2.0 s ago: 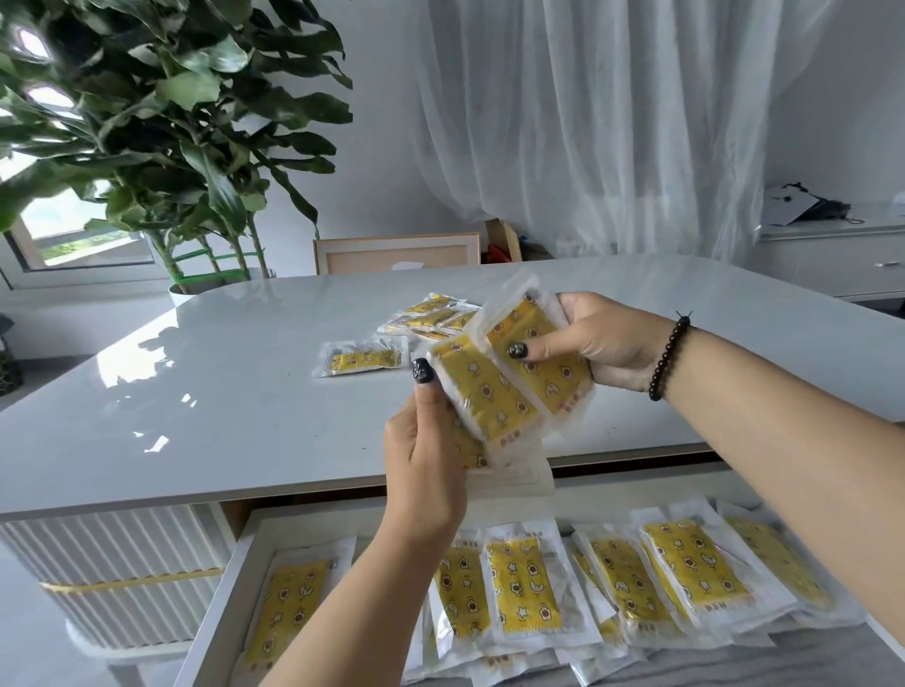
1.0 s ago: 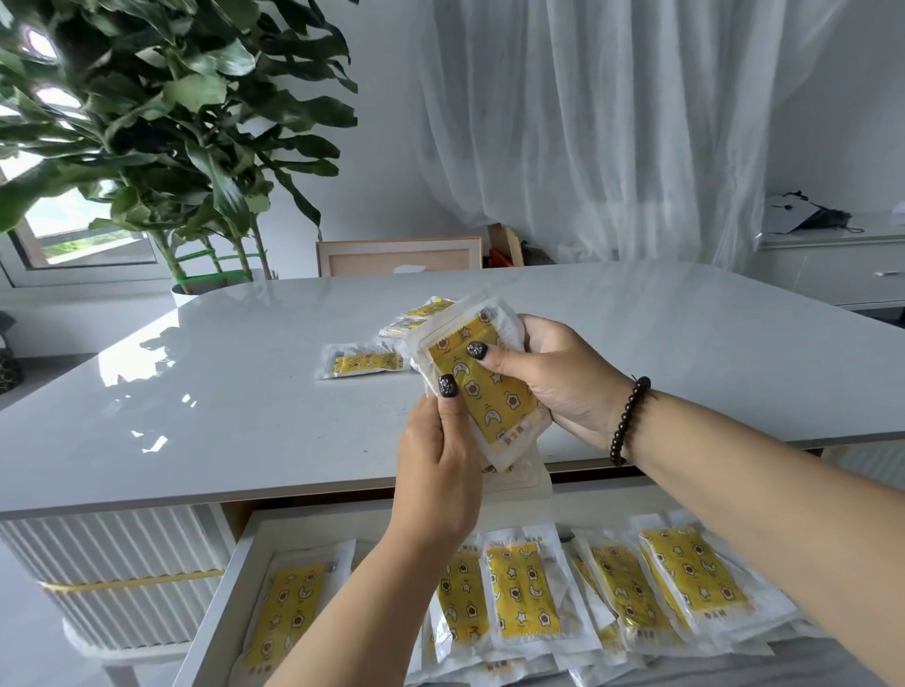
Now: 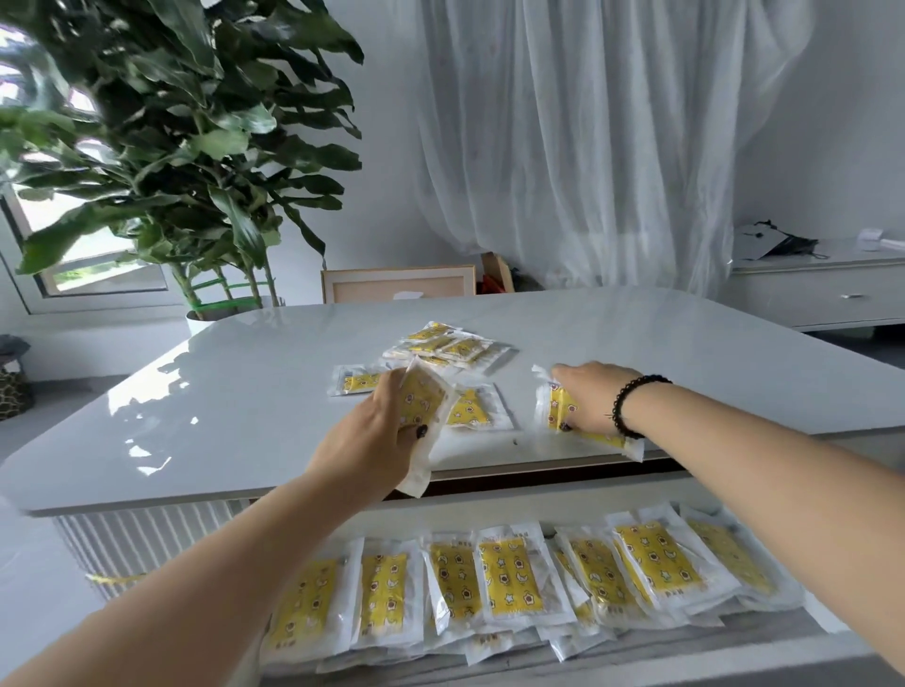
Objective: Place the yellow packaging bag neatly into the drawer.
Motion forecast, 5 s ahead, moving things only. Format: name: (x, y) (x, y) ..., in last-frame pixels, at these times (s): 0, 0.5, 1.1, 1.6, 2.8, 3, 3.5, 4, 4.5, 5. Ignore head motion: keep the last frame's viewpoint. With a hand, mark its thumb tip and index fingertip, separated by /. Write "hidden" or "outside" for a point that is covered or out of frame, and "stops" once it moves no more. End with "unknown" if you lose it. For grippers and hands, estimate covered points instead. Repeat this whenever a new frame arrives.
small stack of yellow packets: (574, 415) (506, 579) (594, 542) (573, 546) (571, 566) stops
small stack of yellow packets: (419, 408) (393, 481) (422, 511) (418, 517) (463, 541) (460, 533) (487, 437) (559, 454) (763, 542) (710, 539)
left hand: (410, 418)/(405, 364) (381, 469)/(393, 411) (410, 491)/(432, 436) (403, 505)/(427, 458) (463, 527)/(459, 465) (455, 508)/(441, 446) (457, 443)/(464, 440) (525, 487)/(533, 498) (566, 508)/(563, 500) (554, 519)/(550, 511)
right hand: (563, 415)/(567, 390) (511, 589)/(499, 541) (578, 535)/(574, 512) (575, 537)/(596, 522) (497, 494)/(486, 464) (494, 492)/(480, 468) (520, 409)/(530, 406) (566, 424)/(573, 417) (734, 512)/(733, 504) (712, 513)/(730, 496)

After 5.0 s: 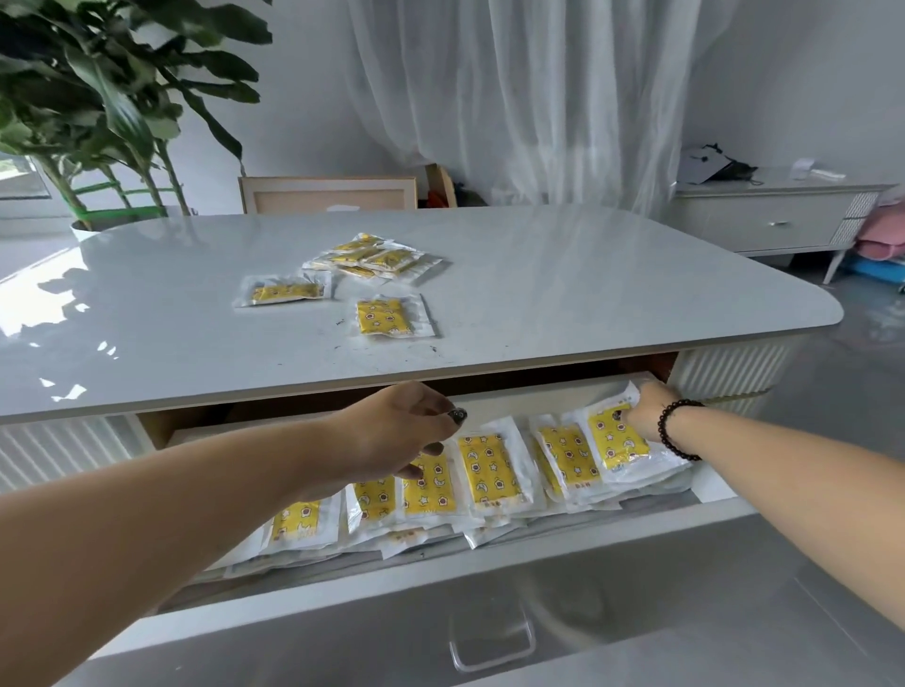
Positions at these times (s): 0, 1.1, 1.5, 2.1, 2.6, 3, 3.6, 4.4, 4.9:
yellow packet with white edges: (286, 292) (286, 292) (290, 290) (289, 289) (317, 305) (321, 316) (247, 277) (258, 282) (228, 277)
yellow packet with white edges: (386, 316) (386, 316) (384, 318) (392, 312) (368, 273) (320, 297) (240, 264) (247, 269) (217, 265)
yellow packet with white edges: hidden hidden hidden hidden hidden hidden hidden (336, 258) (310, 265)
left hand: (461, 417)/(461, 411) (371, 354)/(384, 344) (281, 303)/(270, 299) (292, 288)/(265, 285) (279, 296)/(292, 285) (310, 303)/(308, 288) (237, 280)/(225, 263) (242, 284)/(229, 269) (212, 283)/(193, 268)
right hand: (623, 414)/(641, 399) (483, 378)/(501, 393) (374, 298)/(426, 286) (369, 315)/(406, 283) (386, 280)/(376, 248) (331, 288)/(330, 258) (345, 262)/(368, 234) (317, 304)/(336, 297) (289, 281)/(314, 251)

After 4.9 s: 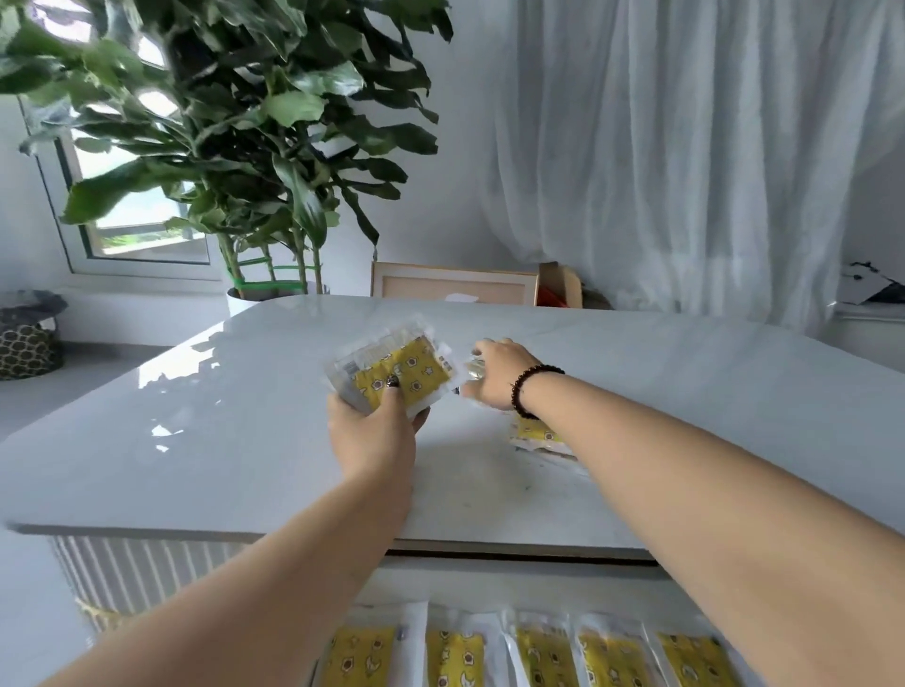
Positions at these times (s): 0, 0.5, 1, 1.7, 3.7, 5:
yellow packet with white edges: (397, 378) (398, 380) (492, 470) (651, 572) (537, 534) (550, 529)
yellow packet with white edges: (402, 371) (400, 375) (482, 461) hidden hidden hidden
yellow packet with white edges: (475, 371) (478, 391) (579, 336) (616, 450) (493, 454) hidden
yellow packet with white edges: hidden hidden (684, 446) hidden (631, 402) (496, 402)
left hand: (393, 389)/(377, 371) (387, 400)/(346, 376) (418, 461)/(462, 445) (605, 482)/(582, 492) (481, 462)/(477, 472) (471, 433)/(476, 438)
right hand: (454, 388)/(475, 354) (513, 393)/(502, 405) (673, 306)/(699, 332) (711, 338)/(680, 343) (667, 396)/(664, 392) (505, 379)/(539, 402)

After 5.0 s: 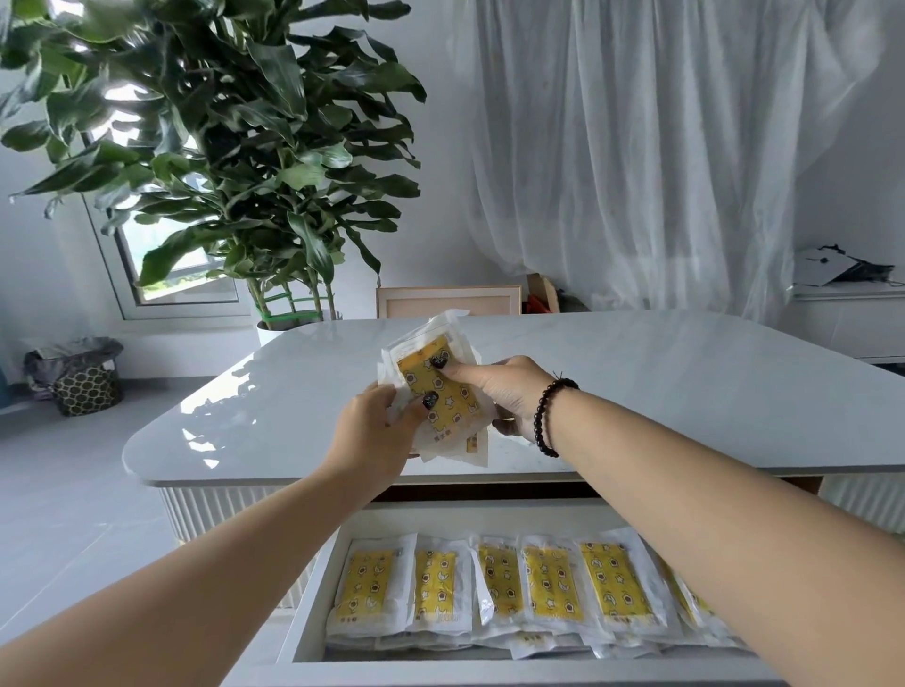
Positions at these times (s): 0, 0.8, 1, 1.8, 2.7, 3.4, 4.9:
yellow packet with white edges: (452, 442) (452, 442) (455, 435) (421, 426) (436, 436) (434, 438) (362, 499)
yellow packet with white edges: (437, 382) (448, 377) (457, 378) (483, 397) (513, 426) (504, 420) (471, 578)
left hand: (416, 399)/(422, 404) (422, 373)/(430, 412) (420, 374)/(436, 402) (432, 427)/(392, 360) (409, 436)/(414, 416) (403, 438)/(410, 416) (354, 493)/(358, 477)
right hand: (431, 365)/(466, 381) (439, 380)/(446, 353) (438, 374)/(454, 358) (471, 390)/(486, 371) (537, 423)/(519, 408) (508, 416)/(510, 401) (483, 554)/(510, 530)

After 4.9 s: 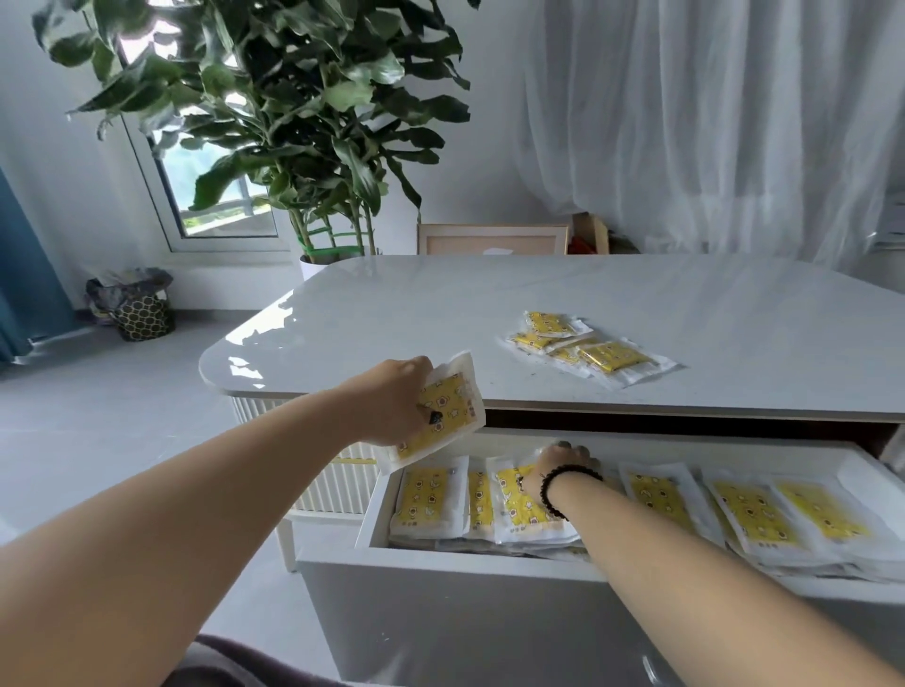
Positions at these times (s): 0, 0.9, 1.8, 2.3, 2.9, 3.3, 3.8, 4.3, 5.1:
yellow packet with white edges: (436, 412) (571, 408) (647, 496) (619, 500) stops
yellow packet with white edges: (614, 357) (614, 357) (614, 357) (614, 357) (600, 351) (615, 346) (499, 372) (457, 377) (454, 377)
left hand: (423, 409)/(426, 395) (553, 409)/(544, 370) (553, 424)/(549, 408) (505, 420)/(505, 412) (551, 419)/(556, 413) (538, 386)/(537, 383) (488, 343)/(483, 356) (439, 366)/(441, 365) (459, 378)/(449, 366)
right hand: (534, 477)/(559, 459) (607, 427)/(620, 410) (654, 472)/(649, 480) (642, 479)/(653, 449) (597, 350)/(607, 337) (632, 338)/(634, 349) (530, 377)/(513, 356) (540, 345)/(542, 321) (546, 348)/(570, 335)

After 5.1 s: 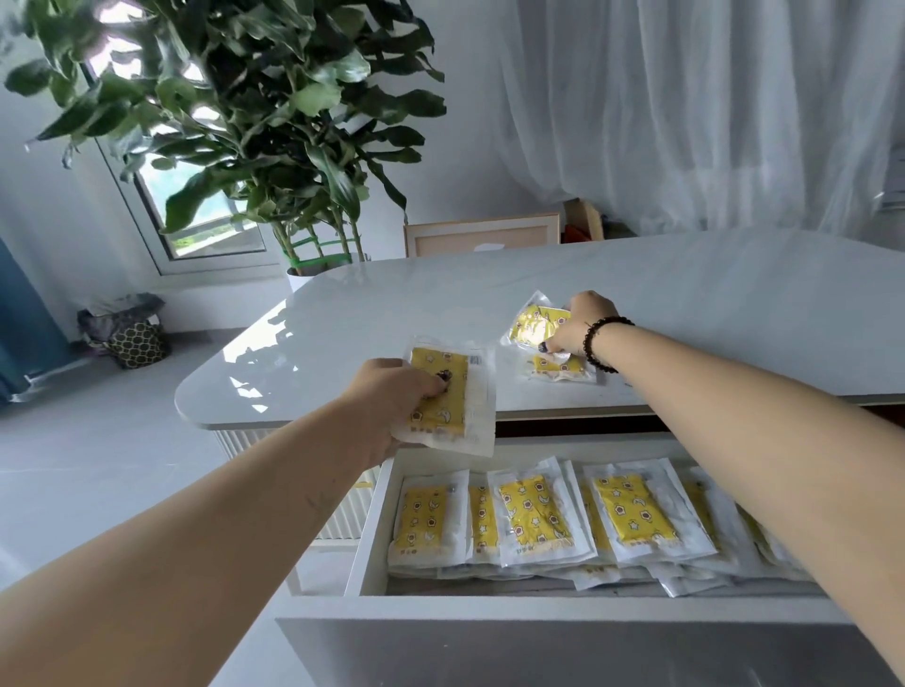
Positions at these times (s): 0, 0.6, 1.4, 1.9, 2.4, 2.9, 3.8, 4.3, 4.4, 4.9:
yellow packet with white edges: (441, 392) (423, 397) (470, 374) (470, 384) (469, 400) (473, 408) (530, 406) (497, 360) (503, 354) (510, 354)
yellow packet with white edges: (539, 326) (455, 360) (471, 339) (458, 354) (461, 367) (464, 384) (514, 381) (497, 349) (502, 345) (506, 347)
yellow packet with white edges: (554, 365) (554, 365) (562, 354) (597, 299) (587, 324) (578, 273) (579, 313) (652, 343) (651, 339) (639, 346)
yellow packet with white edges: (568, 371) (568, 371) (568, 371) (568, 371) (582, 349) (550, 300) (638, 353) (697, 343) (693, 338) (677, 351)
left hand: (446, 393)/(434, 381) (405, 344)/(433, 353) (440, 348)/(438, 305) (452, 356)/(442, 333) (460, 376)/(470, 353) (461, 371)/(473, 362) (527, 368)/(529, 353) (474, 347)/(510, 279) (474, 361)/(499, 318) (479, 360)/(491, 339)
right hand: (542, 348)/(567, 332) (471, 376)/(489, 365) (531, 351)/(586, 325) (574, 313)/(616, 303) (568, 343)/(603, 329) (548, 324)/(549, 291) (551, 349)/(558, 322) (642, 361)/(644, 332) (634, 358)/(639, 331) (624, 353)/(625, 336)

